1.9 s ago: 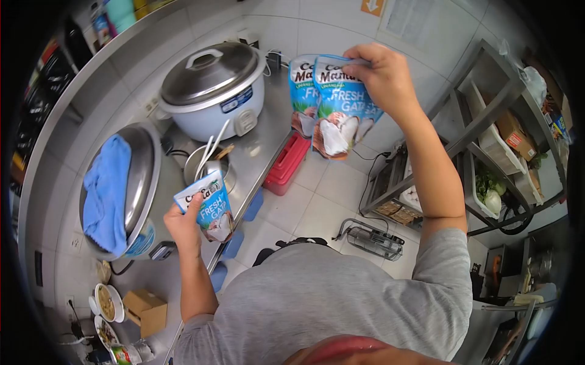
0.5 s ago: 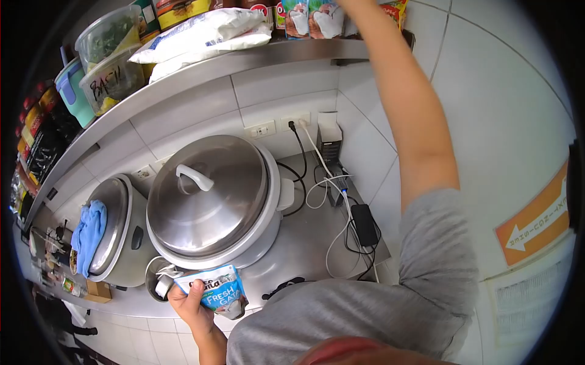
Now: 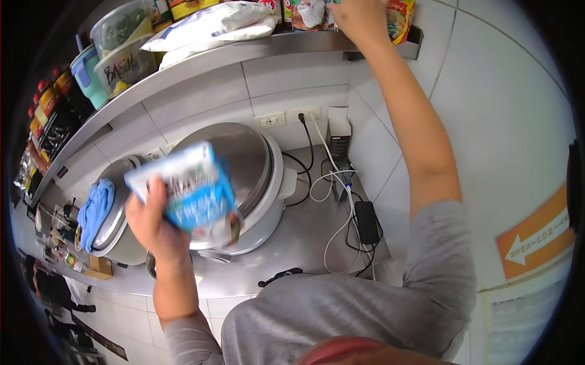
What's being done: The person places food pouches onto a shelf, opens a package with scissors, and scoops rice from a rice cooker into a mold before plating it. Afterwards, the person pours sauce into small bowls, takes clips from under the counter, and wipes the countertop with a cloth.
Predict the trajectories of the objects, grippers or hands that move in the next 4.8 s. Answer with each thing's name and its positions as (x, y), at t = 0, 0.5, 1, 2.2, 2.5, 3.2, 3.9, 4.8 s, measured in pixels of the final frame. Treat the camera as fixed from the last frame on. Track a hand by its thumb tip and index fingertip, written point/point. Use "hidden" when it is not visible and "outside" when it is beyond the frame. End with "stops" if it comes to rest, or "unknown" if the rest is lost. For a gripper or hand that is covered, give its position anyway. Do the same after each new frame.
pair of blue coconut milk pouches: (313, 14) (364, 0) outside outside outside outside outside hidden
single blue coconut milk pouch: (190, 196) (301, 7) outside outside outside outside outside hidden
stacked clear herb containers: (123, 47) (123, 47) (123, 47) (109, 68) (98, 54) (44, 149) (70, 117) hidden
left hand: (154, 181)/(162, 167) outside (289, 15)/outside (112, 299)/(106, 284) (109, 296)/(105, 283) (106, 301)/(102, 286) (115, 307)/(110, 295) (99, 340)/(99, 339)
right hand: outside outside (322, 5)/outside (113, 77)/(119, 57) (94, 63)/(102, 49) (39, 138)/(38, 131) (75, 117)/(75, 109) (102, 301)/(101, 296)

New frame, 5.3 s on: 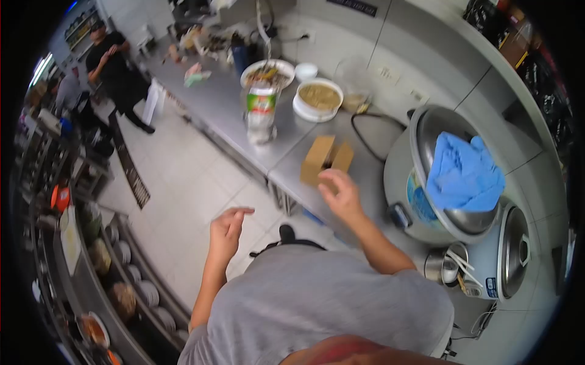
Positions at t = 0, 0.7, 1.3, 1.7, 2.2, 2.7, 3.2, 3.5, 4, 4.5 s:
large red sauce squeeze bottle: outside outside outside outside outside outside outside (494, 20) (496, 28) (496, 28)
left hand: (235, 210)/(246, 221) (238, 66)/(238, 54) (216, 55)/(220, 50) (214, 55)/(218, 51) (210, 62)/(214, 58) (215, 57)/(220, 53) (225, 51)/(229, 47) (245, 56)/(250, 48) (244, 76)/(247, 70) (242, 80)/(244, 71)
right hand: (321, 188)/(322, 177) outside unknown

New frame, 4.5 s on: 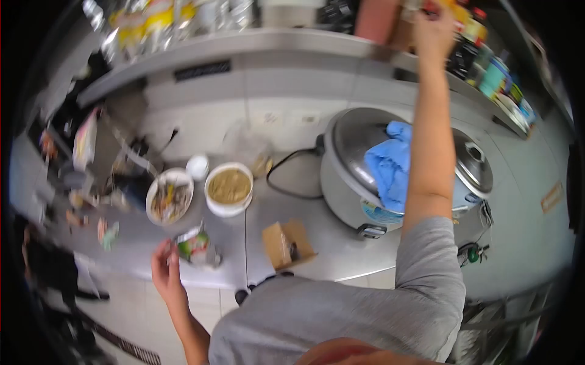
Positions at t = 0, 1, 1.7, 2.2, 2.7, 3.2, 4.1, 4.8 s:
foil sauce pouch with green label: (197, 247) (140, 281) (86, 264) (79, 240) (81, 228) stops
pink-handled scissors: hidden hidden hidden hidden hidden hidden (37, 195) (62, 241)
left hand: (173, 254)/(165, 241) (116, 306)/(107, 294) (70, 266)/(71, 263) (64, 235)/(65, 235) (65, 221)/(67, 219) (65, 175)/(66, 174) (32, 202)/(31, 194) (58, 246)/(56, 232)
right hand: (424, 10)/(433, 2) (120, 275)/(116, 273) (70, 251)/(71, 249) (69, 230)/(70, 228) (72, 223)/(73, 218) (56, 219)/(56, 217) (44, 218)/(45, 212) (59, 238)/(66, 232)

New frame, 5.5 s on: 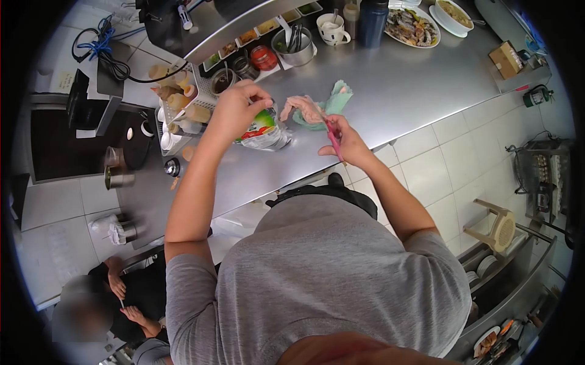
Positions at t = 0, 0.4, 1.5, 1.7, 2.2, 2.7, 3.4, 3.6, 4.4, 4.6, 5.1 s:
pink-handled scissors: (333, 137) (308, 117) (305, 116) (304, 114) (305, 111) (331, 95) (345, 98) stops
left hand: (267, 103)/(264, 101) (267, 103)/(265, 100) (274, 107)/(273, 103) (277, 104)/(275, 100) (277, 101)/(271, 98) (281, 102)/(277, 102) (211, 77)/(204, 80) (188, 131)/(188, 129) (278, 331)/(279, 331) (219, 344)/(213, 353) (206, 244)/(193, 229)
right hand: (320, 151)/(325, 119) (311, 145)/(304, 105) (316, 146)/(305, 105) (314, 138)/(310, 103) (315, 134)/(309, 98) (338, 107)/(337, 85) (279, 130)/(288, 130) (276, 113)/(281, 107) (242, 268)/(236, 263) (223, 282)/(216, 278) (270, 177)/(271, 158)

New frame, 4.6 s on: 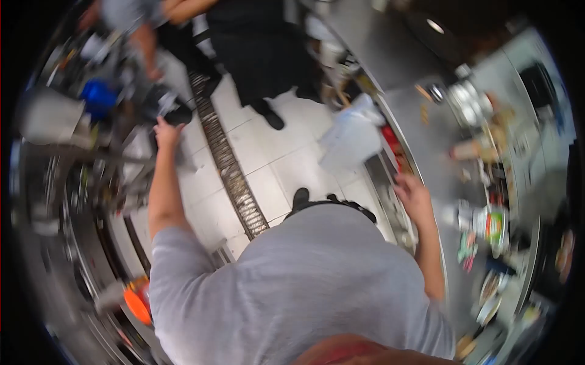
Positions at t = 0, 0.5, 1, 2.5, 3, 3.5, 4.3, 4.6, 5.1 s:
foil sauce pouch with green label: (487, 224) (487, 224) (495, 228) (490, 213) (482, 216) (489, 181) (494, 167) (496, 163) (494, 158)
left hand: (181, 125)/(158, 116) (449, 187)/(460, 173) (492, 243)/(499, 230) (483, 204)/(495, 196) (486, 212)/(489, 208) (490, 172)/(486, 187) (492, 156)/(496, 174) (494, 154)/(497, 168) (489, 153)/(496, 169)
right hand: (396, 190)/(397, 178) (467, 233)/(473, 232) (488, 241)/(490, 238) (499, 220)/(512, 230) (470, 209)/(479, 217) (491, 176)/(500, 186) (493, 167)/(502, 180) (494, 164)/(504, 176) (496, 158)/(506, 166)

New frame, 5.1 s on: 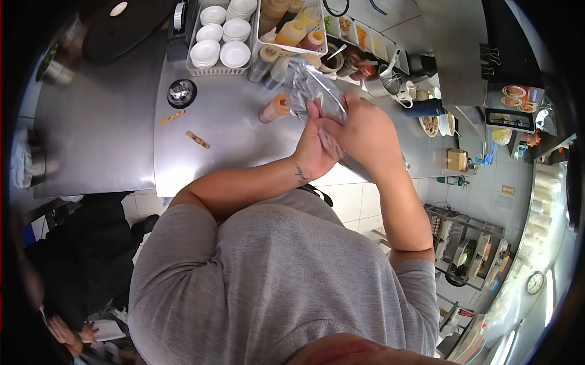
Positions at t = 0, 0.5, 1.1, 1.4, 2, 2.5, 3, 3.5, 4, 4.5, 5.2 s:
foil sauce pouch with green label: (320, 102) (315, 99) (317, 100) (324, 105) (330, 116) (331, 124) (365, 133) (371, 131) (373, 124) stops
left hand: (307, 104)/(337, 115) (305, 99)/(340, 112) (306, 97)/(346, 108) (310, 103)/(348, 119) (319, 114)/(335, 120) (330, 122)/(325, 119) (364, 147)/(364, 134) (359, 138)/(355, 124) (323, 162)/(321, 150) (278, 189)/(272, 181) (281, 198)/(284, 194)
right hand: (323, 124)/(350, 111) (323, 119)/(344, 103) (326, 120)/(347, 106) (327, 125)/(351, 116) (331, 135)/(353, 132) (325, 138)/(329, 124) (360, 152)/(370, 126) (388, 150)/(391, 138) (403, 150)/(403, 143) (406, 166)/(416, 158) (353, 192)/(350, 183)

